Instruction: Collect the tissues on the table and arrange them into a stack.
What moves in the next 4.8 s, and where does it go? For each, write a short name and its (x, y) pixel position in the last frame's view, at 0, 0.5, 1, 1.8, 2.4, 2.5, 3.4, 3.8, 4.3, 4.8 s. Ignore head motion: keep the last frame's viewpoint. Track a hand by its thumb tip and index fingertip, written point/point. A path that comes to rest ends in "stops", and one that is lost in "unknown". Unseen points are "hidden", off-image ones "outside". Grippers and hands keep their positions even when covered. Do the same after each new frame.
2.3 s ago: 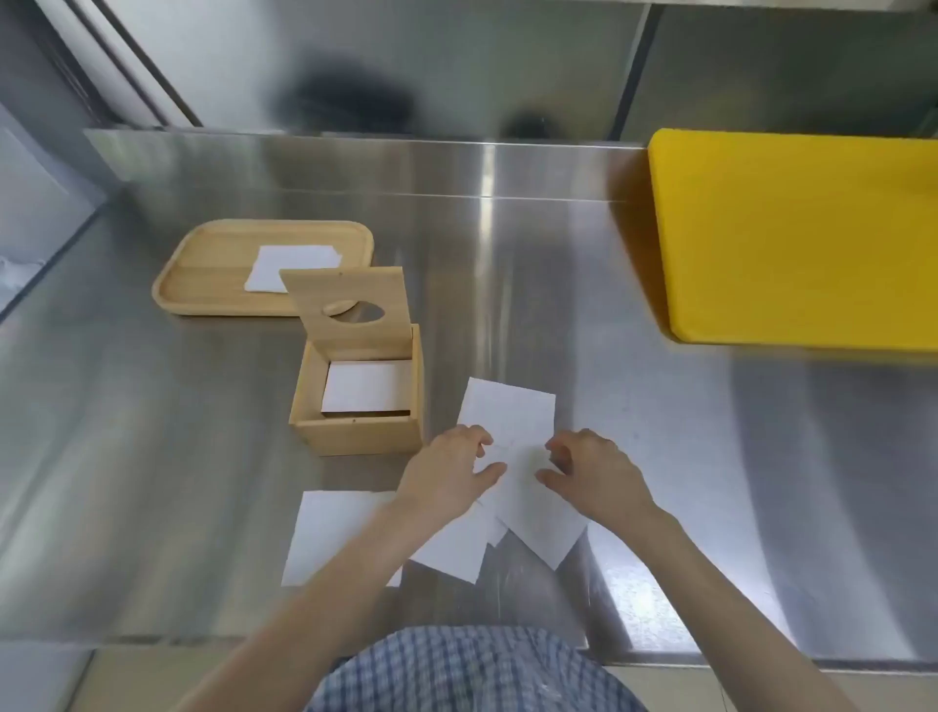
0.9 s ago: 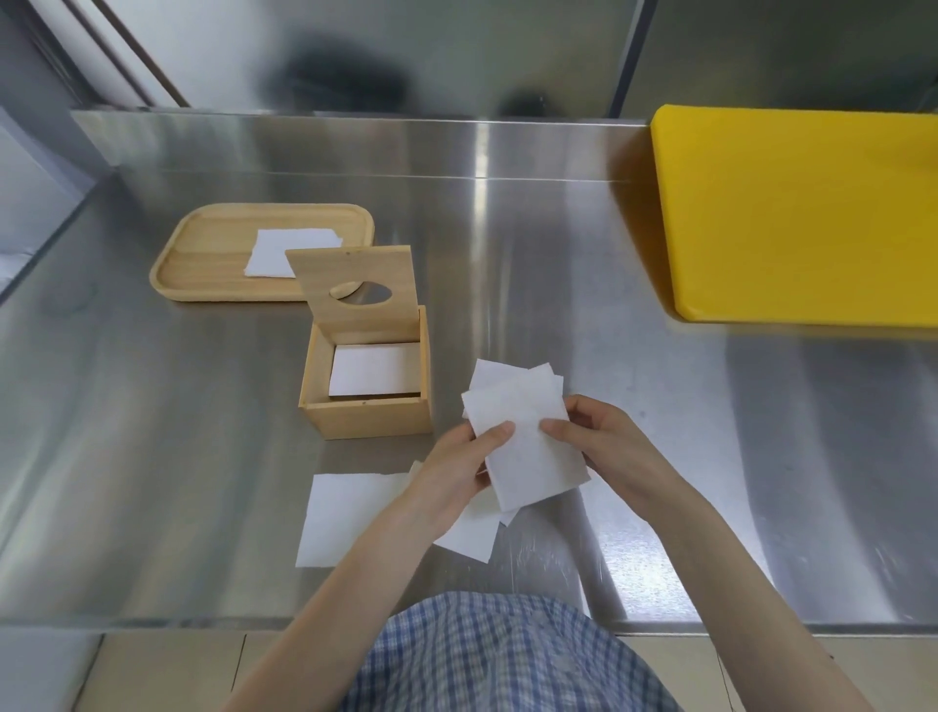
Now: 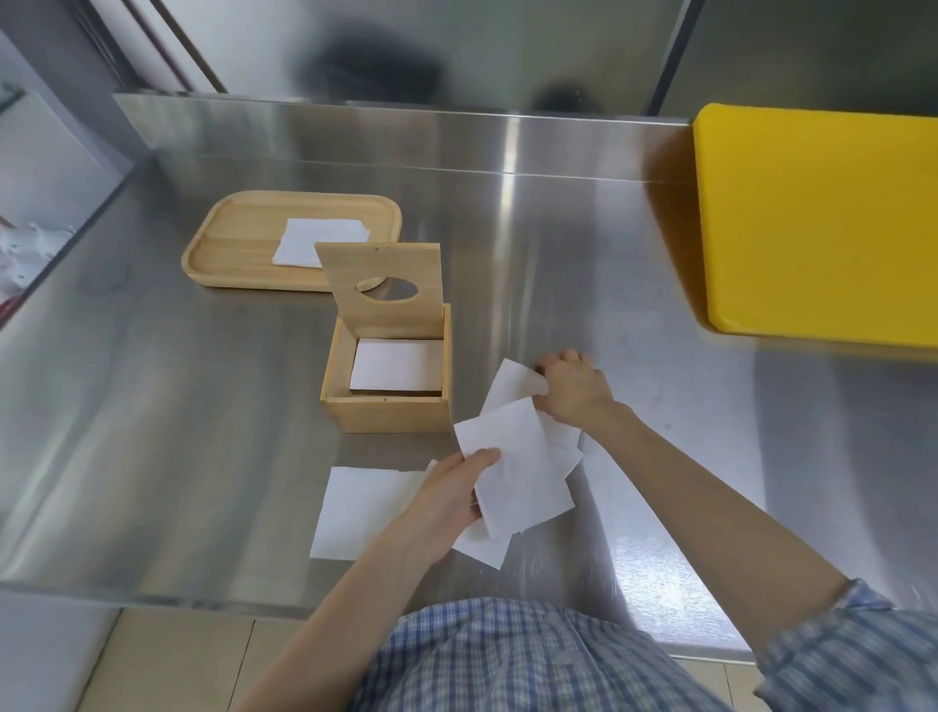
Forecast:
white tissue: (514, 467) (517, 471) (505, 494) hidden hidden hidden hidden hidden hidden hidden
white tissue: (516, 388) (543, 367) (544, 431) (510, 475) (490, 481) (483, 480) (481, 489) (485, 483) hidden hidden
white tissue: (563, 446) (563, 446) hidden hidden (548, 465) (544, 465) (555, 437) (552, 425) (505, 478) (497, 483)
left hand: (501, 451)/(511, 454) (504, 453)/(513, 459) (498, 452)/(513, 455) (473, 427)/(508, 441) (470, 456)/(483, 461) (464, 454)/(476, 462) (458, 461)/(468, 463) (466, 454)/(486, 453) (464, 443)/(499, 446) (477, 457)/(501, 453)
right hand: (533, 392)/(543, 364) (559, 353)/(571, 362) (568, 413)/(545, 405) (518, 450)/(519, 443) (545, 429)/(550, 424) (545, 436)/(561, 415) (569, 418)/(581, 398) (573, 376)/(569, 372) (513, 429)/(509, 423) (511, 431)/(509, 424)

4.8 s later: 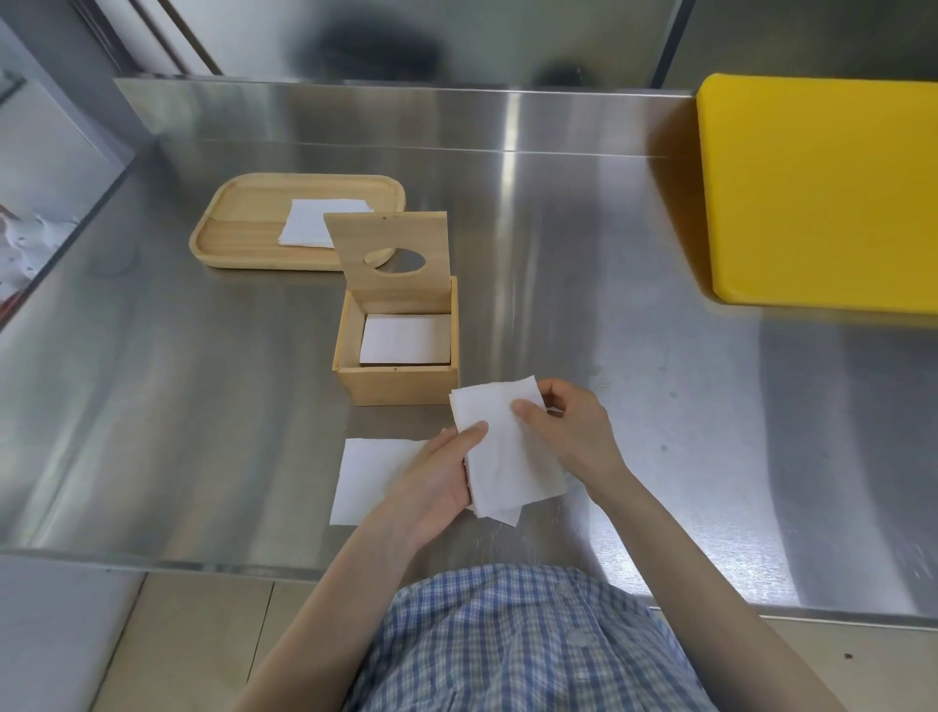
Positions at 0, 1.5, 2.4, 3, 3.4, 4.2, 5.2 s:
white tissue: (507, 446) (418, 471) hidden hidden hidden hidden hidden
white tissue: (506, 515) (500, 434) (313, 495) (261, 500) (253, 495) hidden hidden
white tissue: (371, 479) (371, 479) (371, 479) (371, 479) (332, 482) (182, 508) (212, 516)
left hand: (486, 422)/(510, 419) (396, 457)/(403, 451) (316, 468)/(340, 460) (275, 484)/(295, 472) (263, 483)/(285, 474) (274, 468)/(303, 459) (270, 479)/(294, 472)
right hand: (519, 397)/(517, 391) (524, 412)/(524, 415) (348, 465)/(352, 465) (378, 454)/(378, 418) (378, 444)/(385, 429) (269, 462)/(268, 452) (284, 463)/(312, 444)

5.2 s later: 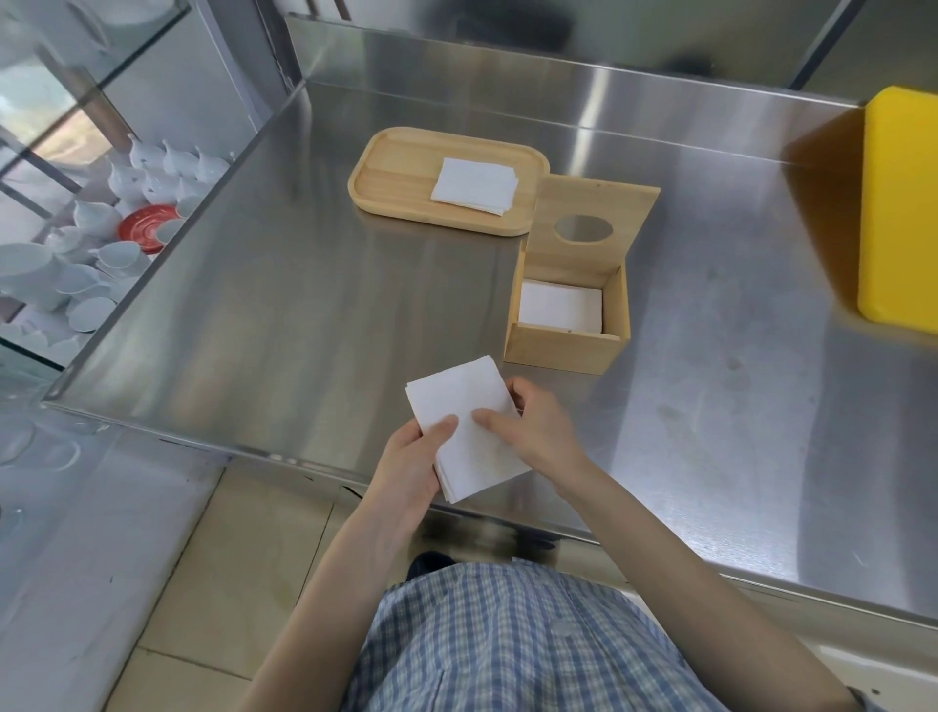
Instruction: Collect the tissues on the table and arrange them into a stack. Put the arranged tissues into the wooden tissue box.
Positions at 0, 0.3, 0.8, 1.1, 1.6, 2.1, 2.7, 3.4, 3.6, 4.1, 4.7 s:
white tissue: (467, 429) (449, 388) (441, 322) (485, 320) (546, 288) (577, 285) (570, 293) (569, 296) (567, 300) (565, 302) (543, 303)
left hand: (452, 412)/(460, 411) (437, 382)/(454, 375) (426, 321)/(445, 310) (441, 302)/(446, 307) (496, 275)/(495, 273) (533, 272)/(539, 270) (528, 290)/(525, 298) (534, 283)/(548, 274) (550, 297)/(549, 299) (555, 298)/(543, 307) (470, 230)/(476, 223)
right hand: (472, 399)/(485, 388) (481, 367)/(495, 348) (484, 345)/(481, 337) (527, 334)/(526, 327) (599, 295)/(607, 296) (613, 286)/(612, 279) (618, 289)/(600, 286) (602, 284)/(587, 275) (584, 301)/(571, 299) (577, 301)/(574, 311) (525, 260)/(519, 236)

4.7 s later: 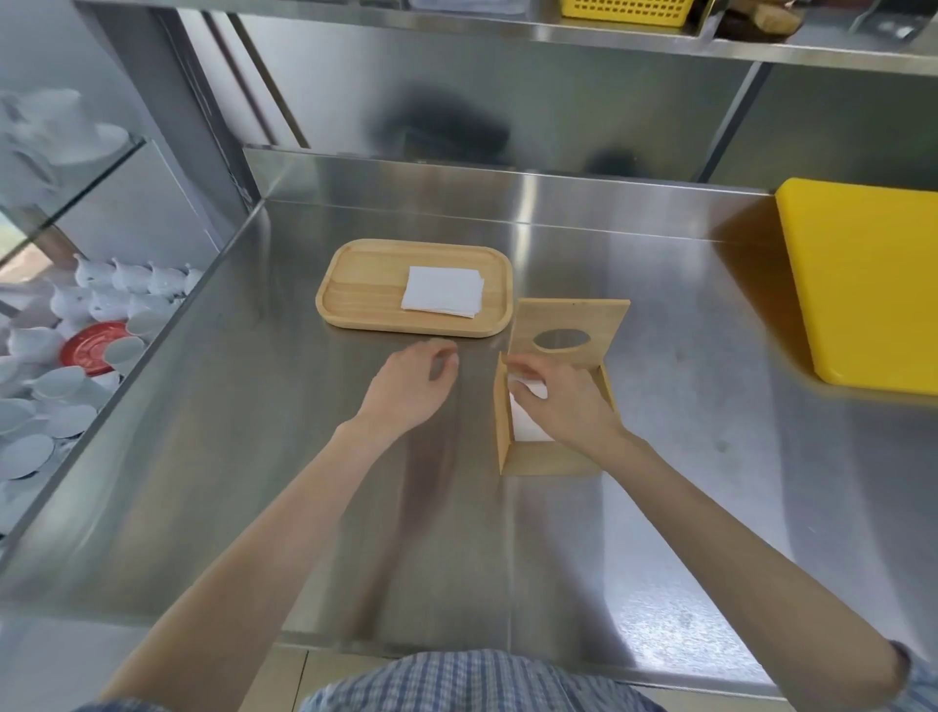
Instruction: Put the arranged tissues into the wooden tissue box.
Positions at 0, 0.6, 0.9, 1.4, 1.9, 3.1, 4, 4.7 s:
small stack of white tissues: (443, 291) (443, 291) (443, 291) (441, 286) (442, 287) (454, 315) (563, 402) (560, 406)
left hand: (452, 352)/(455, 340) (393, 293)/(393, 294) (404, 278)/(398, 281) (421, 283)/(401, 289) (424, 285)/(407, 287) (413, 316)/(426, 313) (520, 381)/(510, 388) (520, 384)/(523, 369)
right hand: (511, 377)/(500, 351) (441, 306)/(444, 290) (449, 289)/(465, 282) (451, 291)/(480, 293) (453, 297)/(470, 298) (469, 328)/(476, 307) (604, 401)/(616, 381) (599, 402)/(591, 383)

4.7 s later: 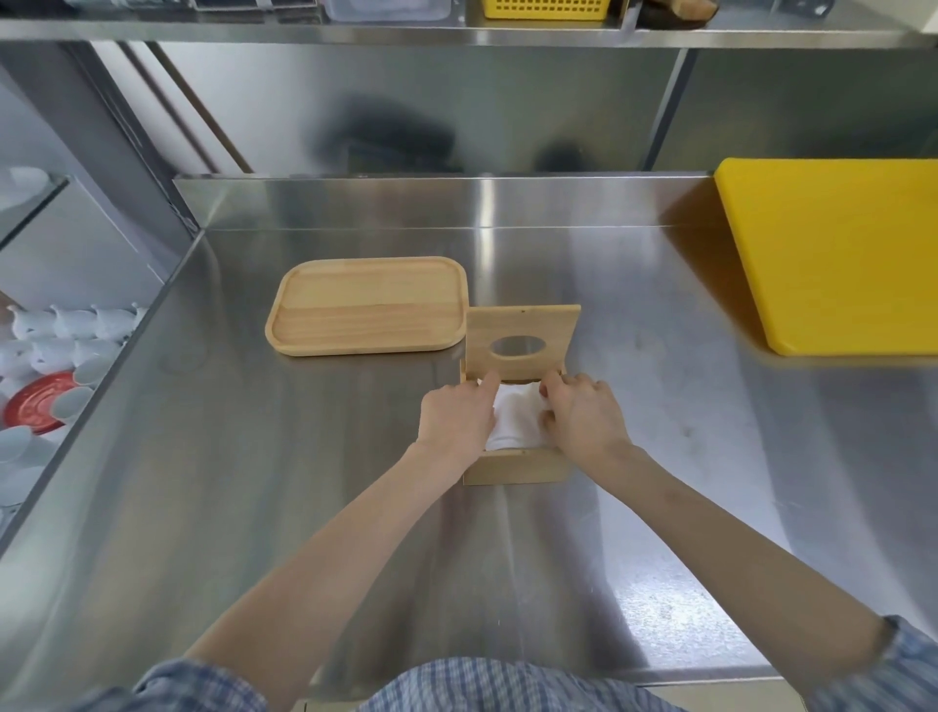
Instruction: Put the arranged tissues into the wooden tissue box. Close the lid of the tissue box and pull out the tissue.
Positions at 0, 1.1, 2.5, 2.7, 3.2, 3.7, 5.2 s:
wooden tissue box lid with oval hole: (517, 345) (517, 345) (516, 357) (516, 386) (517, 402) (516, 405) (504, 410)
left hand: (479, 396)/(481, 379) (500, 427)/(484, 411) (481, 347)/(489, 329) (484, 397)/(498, 376) (475, 450)/(490, 433) (468, 456)/(489, 441) (463, 408)/(450, 395)
right hand: (559, 404)/(550, 386) (545, 411)/(539, 413) (573, 343)/(559, 330) (575, 391)/(559, 374) (570, 447)/(554, 425) (565, 456)/(551, 436) (487, 401)/(494, 403)

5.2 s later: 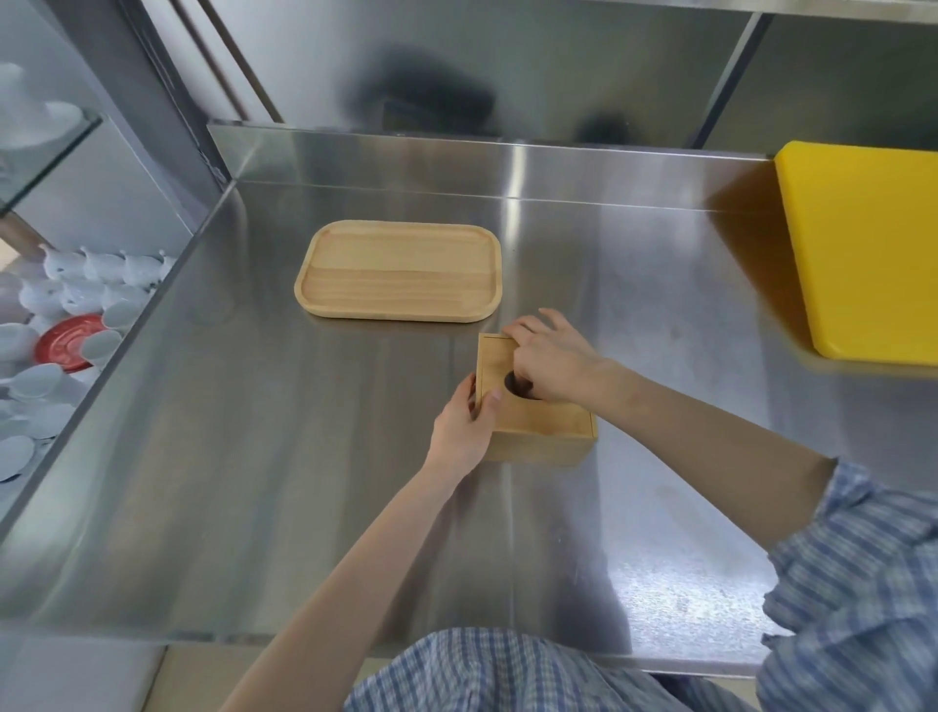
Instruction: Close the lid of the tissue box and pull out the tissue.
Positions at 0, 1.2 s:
right hand: (518, 380)/(524, 383) (546, 348)/(546, 349)

